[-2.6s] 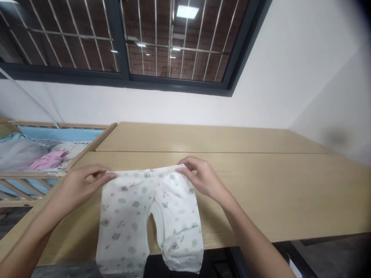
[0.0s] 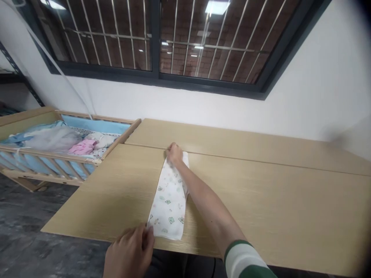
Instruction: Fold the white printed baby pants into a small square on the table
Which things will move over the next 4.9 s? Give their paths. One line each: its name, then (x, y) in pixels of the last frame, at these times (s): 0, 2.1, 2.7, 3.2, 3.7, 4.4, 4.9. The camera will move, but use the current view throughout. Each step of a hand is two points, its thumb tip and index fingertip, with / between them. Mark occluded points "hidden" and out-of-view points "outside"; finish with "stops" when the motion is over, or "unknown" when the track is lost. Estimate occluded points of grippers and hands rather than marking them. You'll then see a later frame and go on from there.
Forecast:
white printed baby pants: (170, 197) (215, 203) (198, 187) (204, 182) (204, 182) (203, 177) (195, 171)
left hand: (149, 228)/(144, 242) (178, 253)/(185, 250) (183, 170)/(181, 164) (192, 219)/(186, 202) (173, 204)/(180, 200) (180, 183)/(177, 180) (176, 166)/(175, 160)
right hand: (168, 150)/(169, 148) (212, 250)/(202, 248) (193, 163)/(191, 160) (176, 196)/(167, 184) (181, 170)/(177, 160) (196, 185)/(190, 182) (194, 167)/(198, 162)

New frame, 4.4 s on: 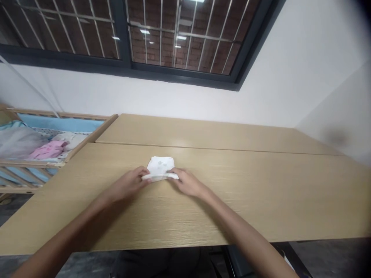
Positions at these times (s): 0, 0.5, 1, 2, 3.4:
white printed baby pants: (161, 169) (162, 163) (164, 163) (160, 161) (162, 169)
left hand: (151, 177)/(151, 175) (151, 161)/(150, 154) (164, 171)/(160, 157) (156, 165)/(156, 159) (168, 184)/(166, 178)
right hand: (169, 178)/(164, 175) (171, 160)/(175, 155) (162, 171)/(159, 158) (170, 154)/(171, 146) (165, 162)/(162, 151)

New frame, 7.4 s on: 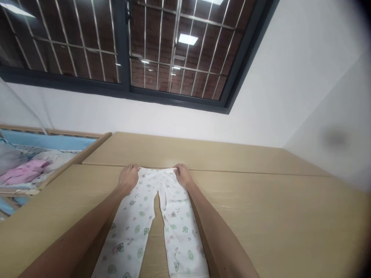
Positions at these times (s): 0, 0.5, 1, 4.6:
white printed baby pants: (154, 214) (156, 214) (152, 216) (141, 241)
left hand: (137, 168)/(137, 170) (164, 185)/(161, 184) outside/(201, 271) outside
right hand: (176, 169)/(174, 169) (177, 169)/(174, 167) (176, 170)/(176, 169) outside

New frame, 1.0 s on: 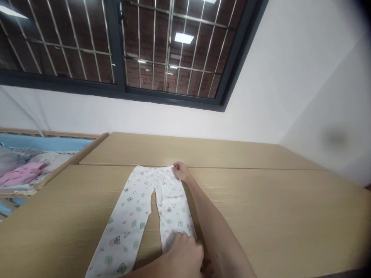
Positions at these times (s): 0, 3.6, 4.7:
white printed baby pants: (150, 212) (136, 235) (144, 194)
left hand: (205, 270)/(197, 262) outside (147, 237)/(144, 228)
right hand: (173, 168)/(173, 167) outside (123, 223)/(113, 212)

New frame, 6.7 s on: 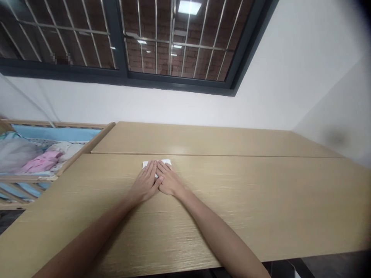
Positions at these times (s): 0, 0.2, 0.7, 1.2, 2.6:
white printed baby pants: (157, 168) (157, 169) (157, 167) (162, 174) (163, 177)
left hand: (161, 177)/(157, 161) (158, 179)/(152, 163) (158, 177)/(152, 163) (158, 175)/(157, 177) (175, 209)/(171, 186)
right hand: (156, 179)/(151, 165) (159, 179)/(159, 163) (166, 173)/(162, 165) (168, 169)/(175, 154) (166, 169)/(163, 159)

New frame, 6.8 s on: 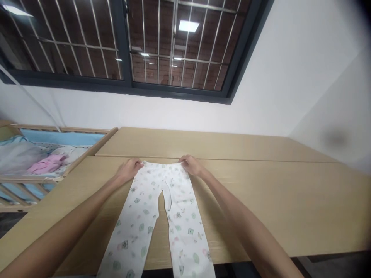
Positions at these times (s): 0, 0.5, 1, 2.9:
white printed baby pants: (159, 210) (161, 199) (161, 199) (142, 201)
left hand: (143, 163)/(140, 167) (152, 162)/(151, 159) (214, 252)/(200, 243) (130, 266)/(127, 241)
right hand: (185, 164)/(179, 164) (183, 162)/(180, 159) (181, 162)/(183, 160) (126, 212)/(120, 197)

